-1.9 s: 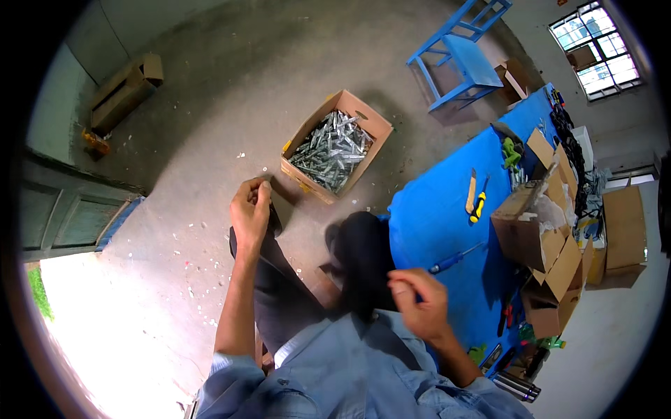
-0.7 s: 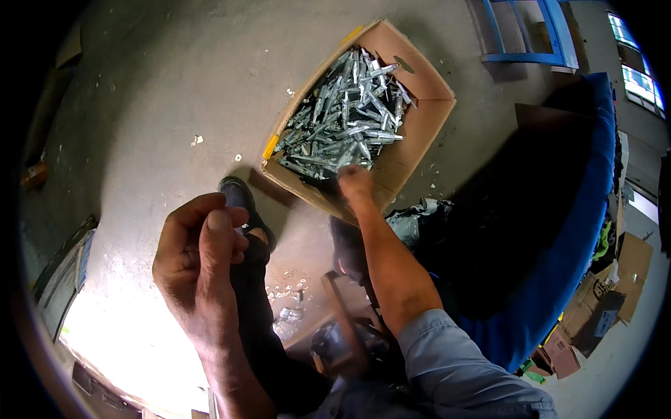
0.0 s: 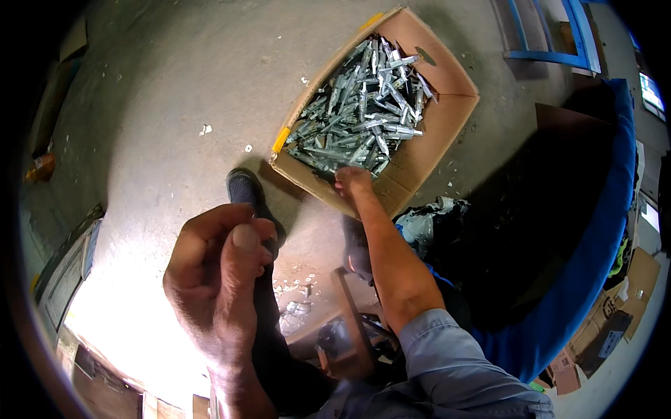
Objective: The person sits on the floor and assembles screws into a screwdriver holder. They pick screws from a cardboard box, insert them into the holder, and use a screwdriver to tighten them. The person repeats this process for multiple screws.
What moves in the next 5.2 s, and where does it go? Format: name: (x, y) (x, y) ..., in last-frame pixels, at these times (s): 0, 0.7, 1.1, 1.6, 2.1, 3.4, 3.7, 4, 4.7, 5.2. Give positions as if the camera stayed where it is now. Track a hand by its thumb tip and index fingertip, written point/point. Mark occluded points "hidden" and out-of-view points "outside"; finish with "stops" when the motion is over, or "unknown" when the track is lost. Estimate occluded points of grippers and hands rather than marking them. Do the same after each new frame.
black and clear tester screwdriver: hidden hidden (324, 159) (330, 218) (408, 226) (420, 231) (418, 230) (396, 231) outside (502, 391)
left hand: (246, 224)/(243, 209) (239, 230)/(238, 213) (224, 222)/(238, 203) (320, 221)/(325, 201) (394, 258)/(401, 229) (400, 260)/(407, 234) (395, 259)/(403, 233) (371, 256)/(375, 225) (378, 415)/(378, 405) (488, 387)/(501, 384)
right hand: (334, 175)/(334, 174) (326, 178)/(323, 172) (323, 166)/(330, 161) (333, 271)/(330, 261) (437, 221)/(402, 183) (449, 230)/(417, 186) (447, 231)/(414, 188) (429, 228)/(391, 185) outside (514, 387)/(513, 381)

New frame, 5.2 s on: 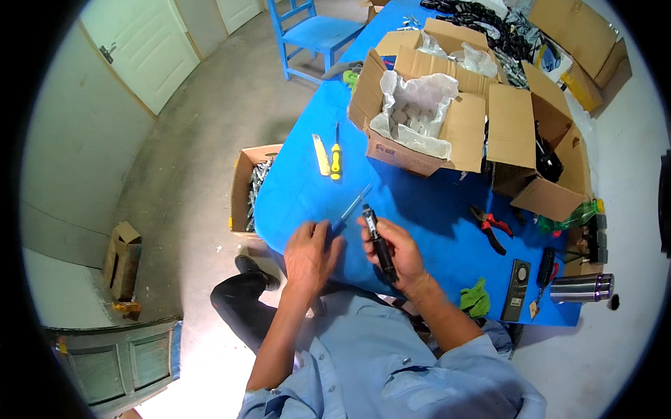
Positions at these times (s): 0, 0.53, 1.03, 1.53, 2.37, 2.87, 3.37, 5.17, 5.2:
black and clear tester screwdriver: (376, 239) (373, 224) (361, 226) (365, 227) (363, 227) (362, 228) (362, 228) (354, 226) (354, 226)
blue-handled screwdriver: (340, 222) (315, 270) (332, 283) (336, 284) (336, 284) (336, 285) (335, 284) (322, 278) (322, 278)
left hand: (336, 240)/(326, 225) (310, 288)/(304, 273) (330, 305)/(324, 288) (335, 306)/(330, 291) (336, 306)/(329, 290) (333, 309)/(328, 292) (333, 306)/(327, 290) (311, 284)/(318, 282) (312, 284)/(318, 283)
right hand: (381, 224)/(361, 219) (373, 204)/(350, 201) (358, 207)/(337, 208) (361, 209)/(341, 208) (359, 213)/(340, 210) (358, 214)/(340, 211) (358, 214)/(339, 212) (354, 223)/(338, 212) (354, 223)/(338, 213)

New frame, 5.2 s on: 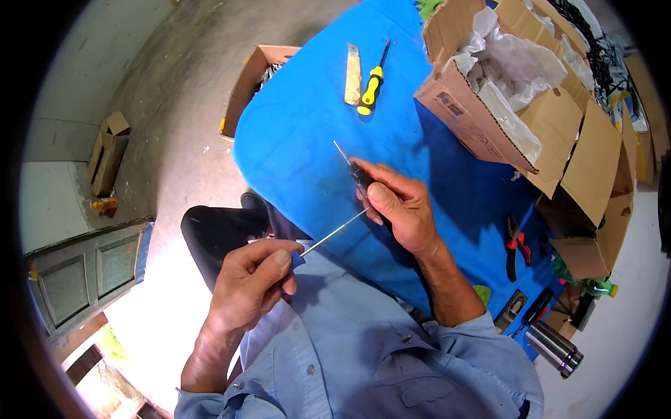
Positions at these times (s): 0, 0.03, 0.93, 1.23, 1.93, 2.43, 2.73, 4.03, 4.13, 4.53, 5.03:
left hand: (286, 256)/(297, 249) (287, 256)/(297, 249) (303, 273)/(299, 257) (283, 250)/(298, 248) (296, 276)/(296, 263) (286, 257)/(296, 255) (296, 265)/(290, 254) (298, 273)/(291, 255) (298, 283)/(289, 259) (300, 278)/(299, 262) (290, 262)/(299, 260)

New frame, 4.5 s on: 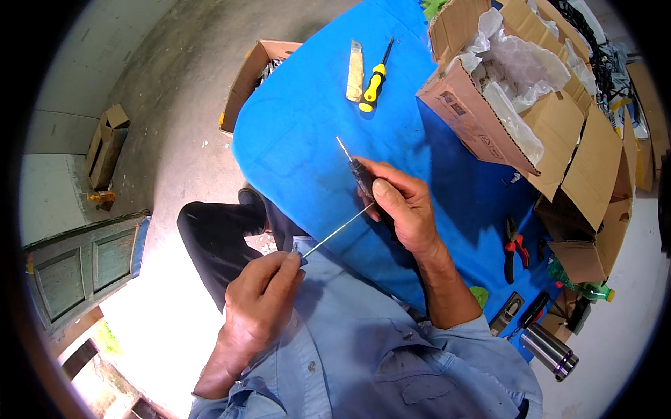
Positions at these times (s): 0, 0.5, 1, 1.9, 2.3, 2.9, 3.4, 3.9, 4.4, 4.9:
left hand: (296, 275)/(296, 258) (287, 258)/(296, 257) (297, 276)/(286, 252) (282, 252)/(296, 252) (297, 276)/(286, 250) (295, 267)/(294, 250) (292, 265)/(291, 253) (293, 280)/(295, 260) (290, 275)/(291, 254) (293, 277)/(282, 254)

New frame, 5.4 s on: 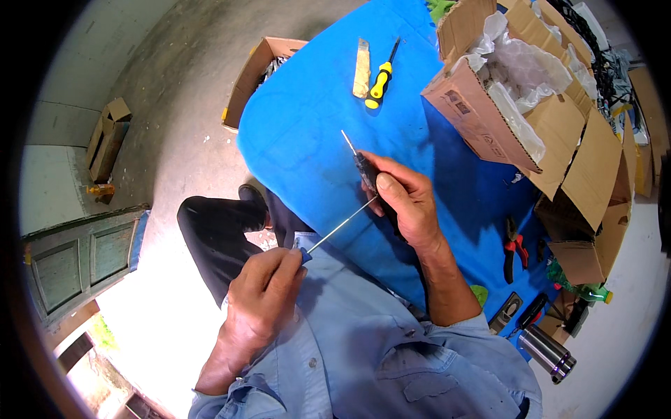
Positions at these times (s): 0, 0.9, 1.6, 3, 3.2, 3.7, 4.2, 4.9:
black and clear tester screwdriver: (374, 181) (372, 184) (372, 182) (372, 185) (366, 184) (389, 183) (403, 173) (384, 182)
blue-handled screwdriver: (308, 251) (305, 251) (306, 250) (308, 256) (304, 257) (318, 255) (326, 245) (317, 252)
left hand: (295, 271)/(296, 253) (298, 272)/(287, 245) (294, 266)/(294, 249) (295, 268)/(293, 255) (281, 252)/(299, 257) (312, 275)/(305, 248) (321, 268)/(324, 244) (313, 272)/(302, 248)
right hand: (377, 179)/(359, 155) (375, 181)/(355, 157) (375, 181)/(358, 156) (375, 184)/(356, 160) (371, 185)/(352, 162) (393, 168)/(373, 146) (407, 154)/(387, 132) (385, 167)/(364, 146)

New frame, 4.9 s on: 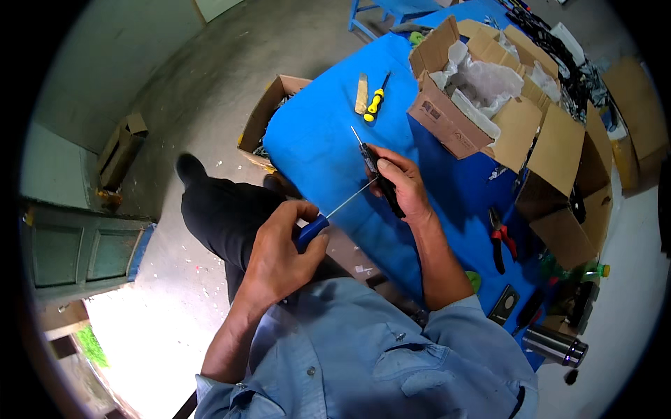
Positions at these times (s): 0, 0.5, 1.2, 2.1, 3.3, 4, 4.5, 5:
blue-handled screwdriver: (325, 218) (321, 216) (315, 217) (313, 218) (312, 222) stops
left hand: (321, 234)/(313, 215) (311, 235)/(311, 217) (310, 230)/(305, 214) (300, 226)/(303, 215) (299, 230)/(302, 221) (308, 241)/(302, 220) (297, 224)/(301, 221) (308, 239)/(300, 218)

